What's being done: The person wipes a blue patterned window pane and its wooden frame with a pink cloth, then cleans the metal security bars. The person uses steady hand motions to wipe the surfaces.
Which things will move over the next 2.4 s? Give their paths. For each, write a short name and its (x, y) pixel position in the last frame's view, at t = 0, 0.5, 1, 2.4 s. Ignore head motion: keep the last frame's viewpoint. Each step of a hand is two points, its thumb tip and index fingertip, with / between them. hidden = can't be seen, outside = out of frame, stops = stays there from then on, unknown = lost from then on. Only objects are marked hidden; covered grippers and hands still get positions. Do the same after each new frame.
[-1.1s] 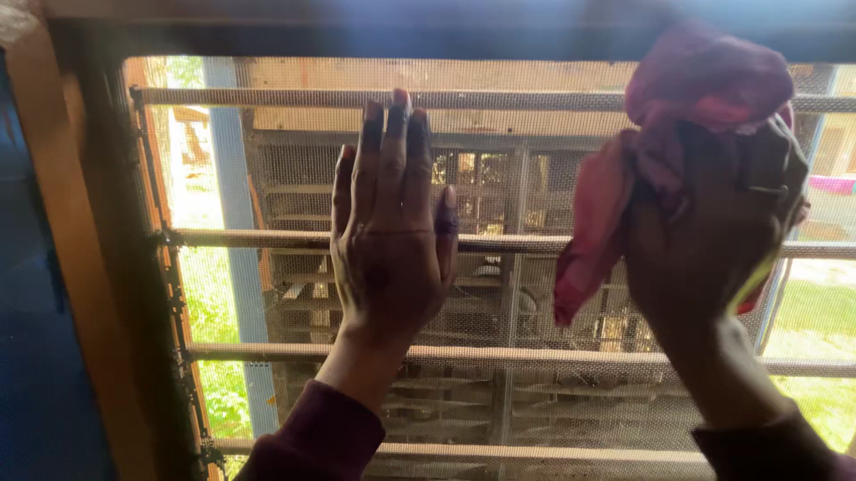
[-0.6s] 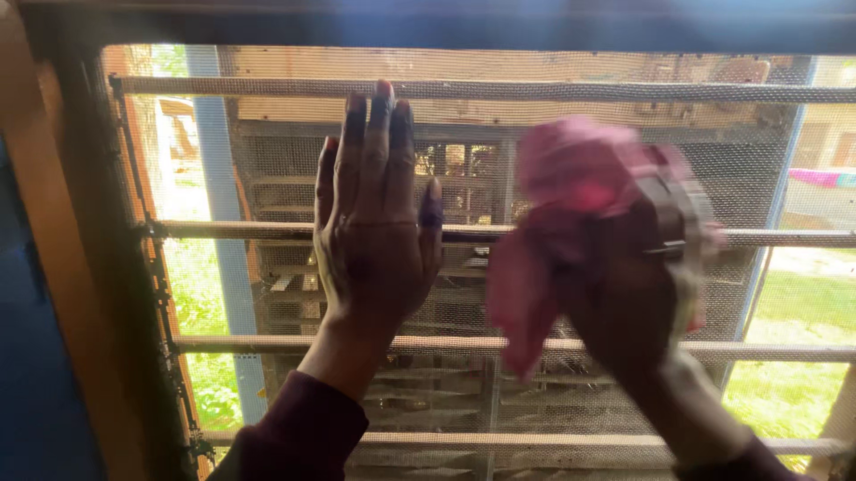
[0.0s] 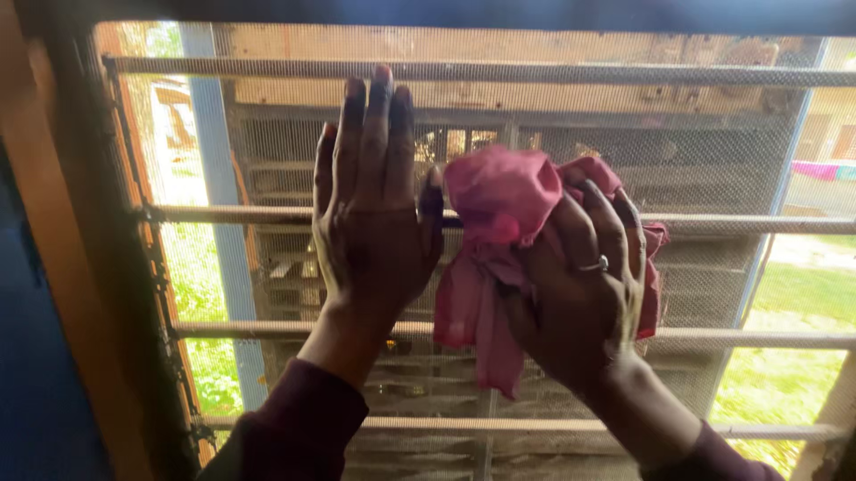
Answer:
pink cloth: (515, 247) (554, 148) (546, 159) (532, 196)
left hand: (430, 165)/(396, 85) (435, 166)/(398, 91) (419, 164)/(401, 95) (397, 171)/(391, 104)
right hand: (493, 252)/(514, 199) (519, 140)/(544, 91) (528, 167)/(550, 117) (495, 198)/(507, 145)

